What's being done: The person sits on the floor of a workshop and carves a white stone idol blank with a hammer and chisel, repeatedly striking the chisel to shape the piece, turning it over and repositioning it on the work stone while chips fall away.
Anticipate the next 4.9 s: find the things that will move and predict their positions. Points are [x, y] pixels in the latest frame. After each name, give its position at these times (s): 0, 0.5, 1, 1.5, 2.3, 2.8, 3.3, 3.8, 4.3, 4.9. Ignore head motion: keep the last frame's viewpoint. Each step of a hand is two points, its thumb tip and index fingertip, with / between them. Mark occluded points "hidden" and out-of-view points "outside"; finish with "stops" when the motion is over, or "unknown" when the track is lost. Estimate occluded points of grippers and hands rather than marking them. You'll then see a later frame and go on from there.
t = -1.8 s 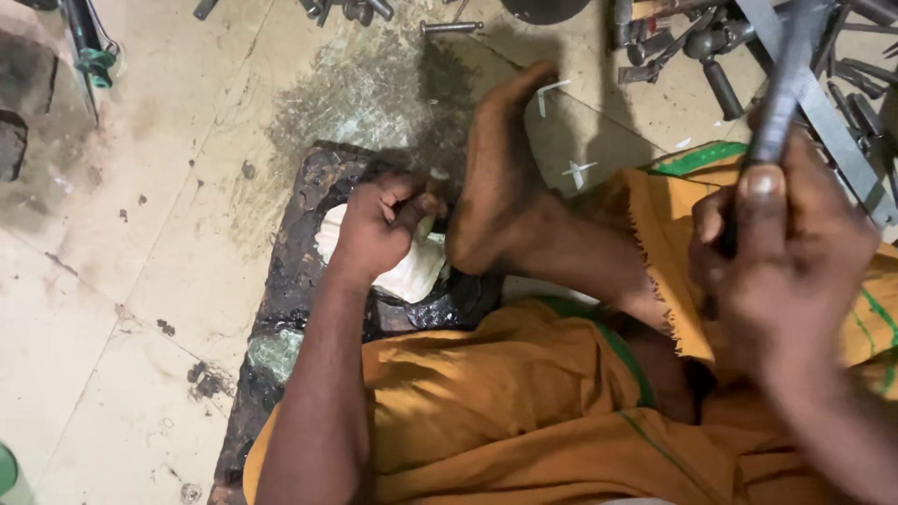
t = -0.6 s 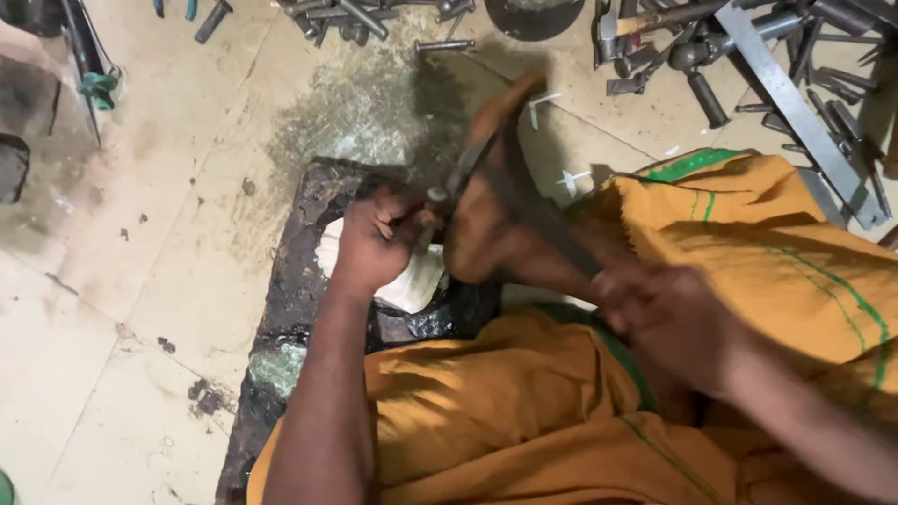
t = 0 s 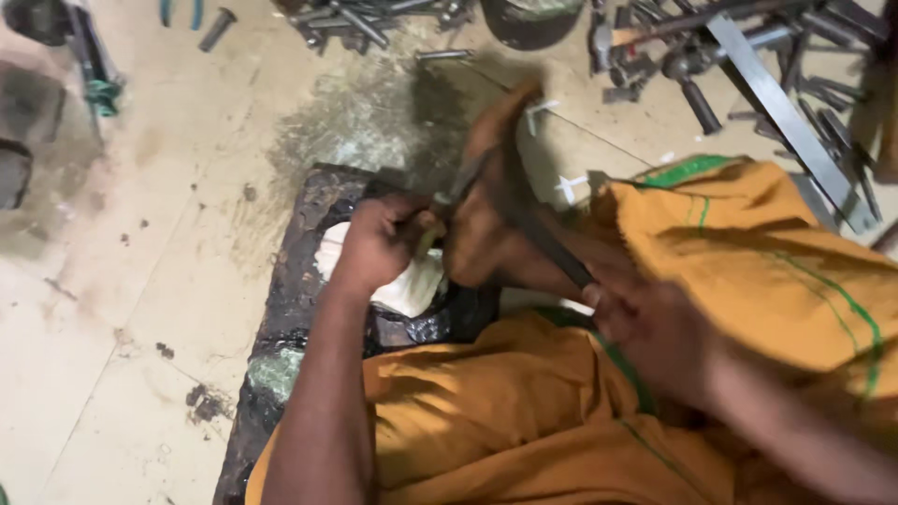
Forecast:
dark-handled steel hammer: [530, 229] [696, 113] [531, 239] [723, 181] [670, 232] [811, 256] [530, 237] [598, 201] [699, 204] [702, 155]
thick yellow-green punch: [429, 229] [441, 223] [426, 222] [433, 227] [436, 229] [441, 231] [453, 237] [432, 221] [453, 232] [453, 202]
left hand: [432, 218]/[440, 213] [441, 216]/[441, 207] [425, 223]/[426, 209] [432, 230]/[428, 223] [432, 233]/[434, 213] [436, 243]/[436, 217] [444, 245]/[452, 217] [420, 227]/[434, 203] [440, 248]/[447, 219] [465, 216]/[455, 195]
right hand: [604, 284]/[584, 265] [641, 247]/[636, 261] [610, 329]/[599, 289] [639, 310]/[623, 307] [663, 303]/[648, 301] [735, 311]/[719, 273] [598, 337]/[596, 309] [648, 321]/[645, 303] [666, 318]/[643, 317] [723, 275]/[724, 226]

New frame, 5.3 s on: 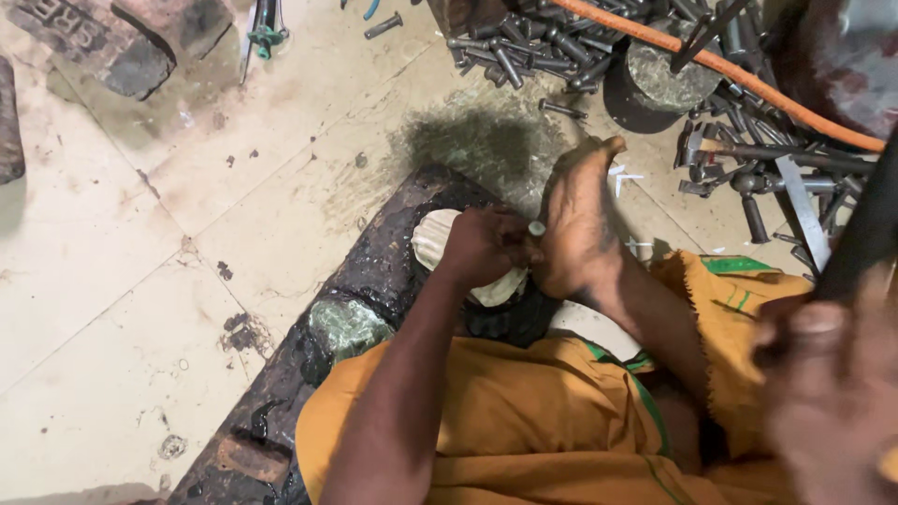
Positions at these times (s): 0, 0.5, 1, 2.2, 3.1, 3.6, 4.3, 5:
dark-handled steel hammer: [867, 224] [615, 268] [740, 184] [723, 212] [705, 241] [589, 365] [545, 373] [545, 373]
thick yellow-green punch: [530, 241] [540, 249] [532, 235] [540, 244] [346, 147] [356, 139] [345, 133] [324, 133]
white carved idol piece: [469, 260] [469, 260] [469, 260] [469, 260] [469, 260] [469, 260] [480, 245] [508, 213]
left hand: [538, 260]/[528, 237] [535, 261]/[532, 241] [534, 246]/[528, 229] [537, 255]/[535, 240] [357, 140]/[348, 133] [370, 146]/[351, 129] [357, 137]/[343, 126] [333, 137]/[320, 123]
right hand: [779, 306]/[775, 272] [682, 344]/[676, 310] [769, 319]/[765, 279] [728, 318]/[710, 312] [723, 314]/[731, 283] [548, 217]/[572, 156] [494, 275]/[491, 193] [519, 238]/[530, 175]

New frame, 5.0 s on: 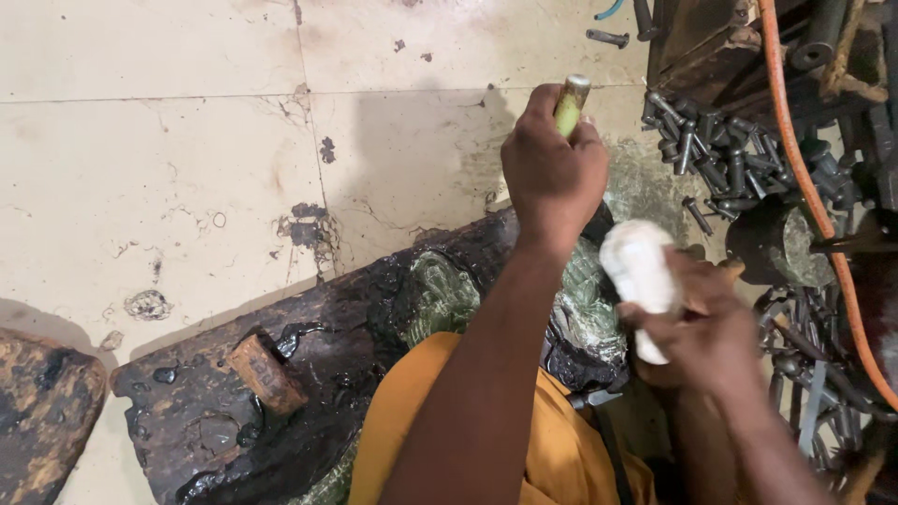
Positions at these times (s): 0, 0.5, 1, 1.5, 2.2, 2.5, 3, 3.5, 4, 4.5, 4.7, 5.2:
thick yellow-green punch: [568, 109] [573, 111] [565, 123] [563, 132] [558, 131] [561, 135] [589, 193] [578, 243] [547, 235] [533, 234] stops
white carved idol piece: [643, 285] [587, 297] [575, 291] [571, 295] [581, 297] [576, 297] [571, 298] [584, 304] [564, 300] [551, 306] [548, 305] [549, 292]
left hand: [577, 120]/[570, 97] [580, 129]/[577, 111] [580, 134]/[565, 114] [576, 139]/[564, 117] [572, 135]/[560, 119] [572, 144]/[563, 125] [581, 205]/[592, 183] [564, 262]/[564, 240] [544, 268]/[527, 234] [523, 266]/[507, 236] [522, 267]/[507, 234] [533, 260]/[505, 237]
right hand: [630, 310]/[669, 263] [583, 305]/[609, 257] [561, 330]/[619, 257] [563, 331]/[611, 269] [577, 330]/[600, 280] [576, 332]/[605, 276] [577, 328]/[597, 299] [631, 340]/[633, 319] [582, 333]/[592, 319] [585, 348]/[585, 327] [570, 342]/[577, 316] [540, 335]/[589, 272]

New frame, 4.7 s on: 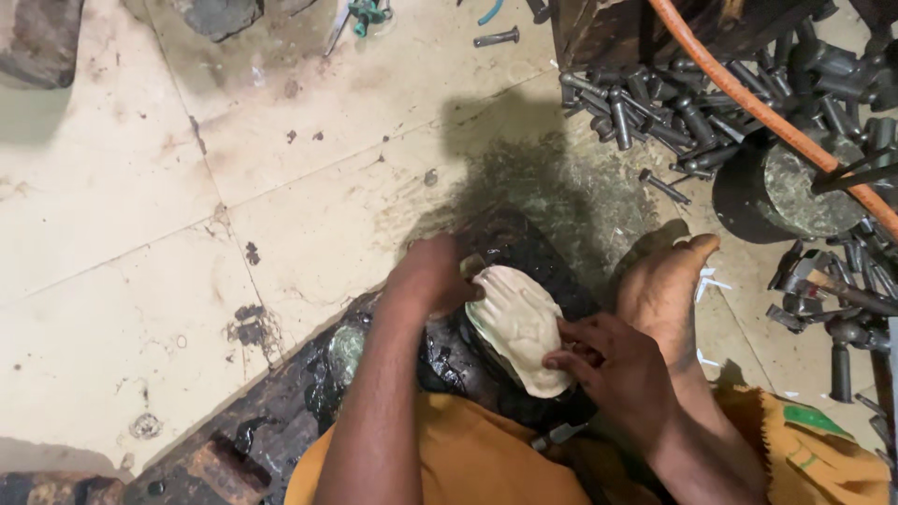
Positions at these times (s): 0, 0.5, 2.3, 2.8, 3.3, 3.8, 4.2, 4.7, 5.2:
dark-handled steel hammer: [586, 477] [586, 477] hidden hidden [591, 438] [616, 458] [724, 364] [623, 158] [567, 230]
thick yellow-green punch: [470, 264] [475, 263] [205, 468] [219, 482] stops
thin dark steel chisel: hidden hidden hidden hidden hidden [476, 283] [521, 228] [520, 237] [524, 238]
left hand: [480, 296]/[462, 264] [489, 286]/[462, 267] [228, 452]/[212, 430] outside outside [480, 322]/[482, 286] [527, 222]/[523, 211] [526, 234]/[526, 225] [528, 234]/[528, 225]
right hand: [550, 363]/[557, 330] [507, 366]/[537, 289] unknown

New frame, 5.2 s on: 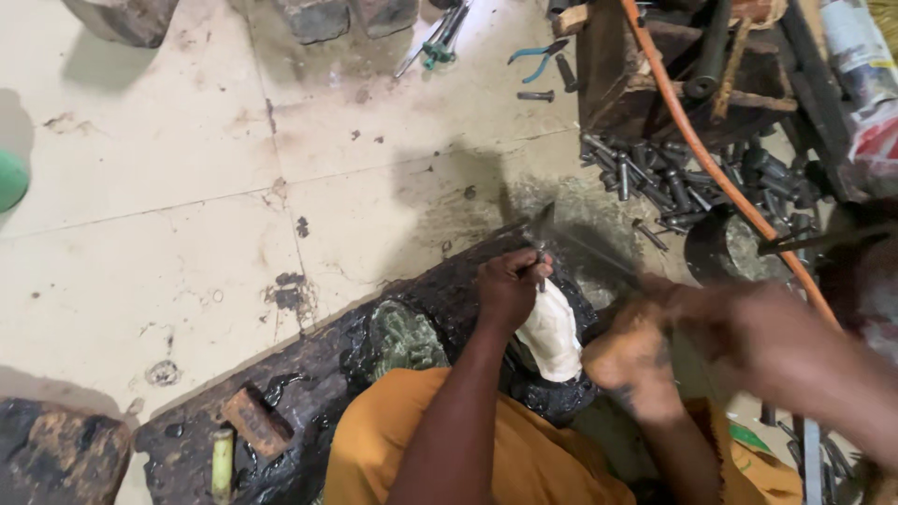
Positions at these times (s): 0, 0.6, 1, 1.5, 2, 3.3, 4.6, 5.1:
dark-handled steel hammer: [603, 260] [603, 254] [645, 233] [635, 277] [700, 280] [644, 339] [702, 361] [667, 375]
thin dark steel chisel: [540, 269] [541, 268] [544, 270] [547, 275] [551, 284] [545, 295] [558, 298] [556, 306]
left hand: [545, 266]/[545, 259] [545, 265]/[546, 259] [547, 265]/[549, 258] [552, 270]/[558, 262] [550, 280]/[562, 276] [538, 293]/[549, 294] [559, 297]/[567, 289] [562, 306]/[571, 301]
right hand: [705, 312]/[668, 256] [692, 304]/[667, 261] [709, 294]/[695, 255] [697, 333]/[692, 309] [701, 382]/[708, 344] [675, 412]/[690, 366] [704, 434]/[726, 397] [687, 459]/[687, 442]

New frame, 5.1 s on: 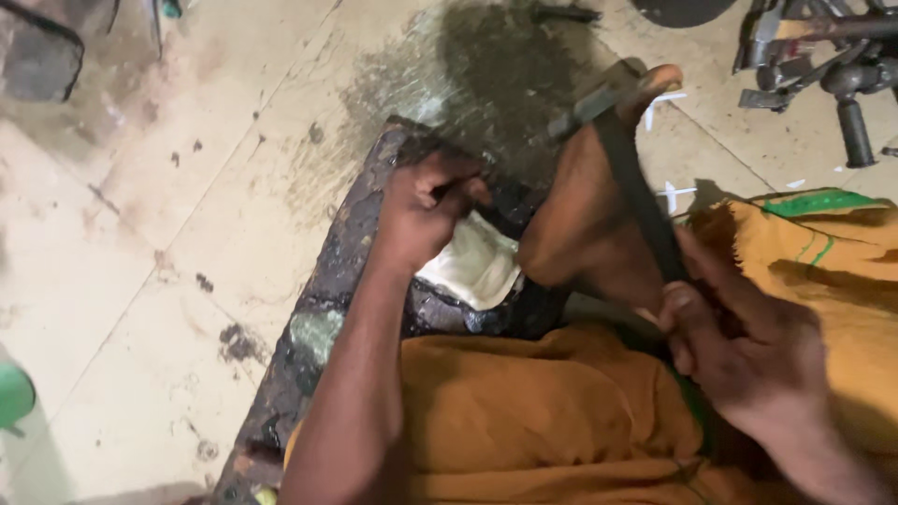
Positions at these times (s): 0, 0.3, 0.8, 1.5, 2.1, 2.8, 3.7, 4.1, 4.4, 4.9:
dark-handled steel hammer: [638, 196] [578, 210] [686, 219] [580, 218] [671, 248] [697, 259] [738, 225] [732, 236] [651, 239] [772, 224]
thin dark steel chisel: [467, 194] [471, 192] [481, 202] [467, 198] [493, 208] [514, 219] [522, 218] [519, 221] [524, 219] [528, 205]
left hand: [474, 188]/[481, 176] [476, 191]/[485, 179] [488, 196]/[495, 187] [469, 188]/[471, 175] [487, 205]/[502, 194] [504, 224]/[516, 209] [520, 221]/[525, 203] [524, 225]/[527, 206] [520, 224]/[524, 211] [521, 220]/[529, 189]
right hand: [698, 293]/[694, 271] [669, 303]/[667, 276] [668, 312]/[675, 258] [685, 295]/[693, 243] [654, 343]/[672, 296] [671, 372]/[701, 325] [723, 308]/[744, 244] [701, 338]/[711, 285] [695, 338]/[709, 282] [771, 327]/[803, 252]

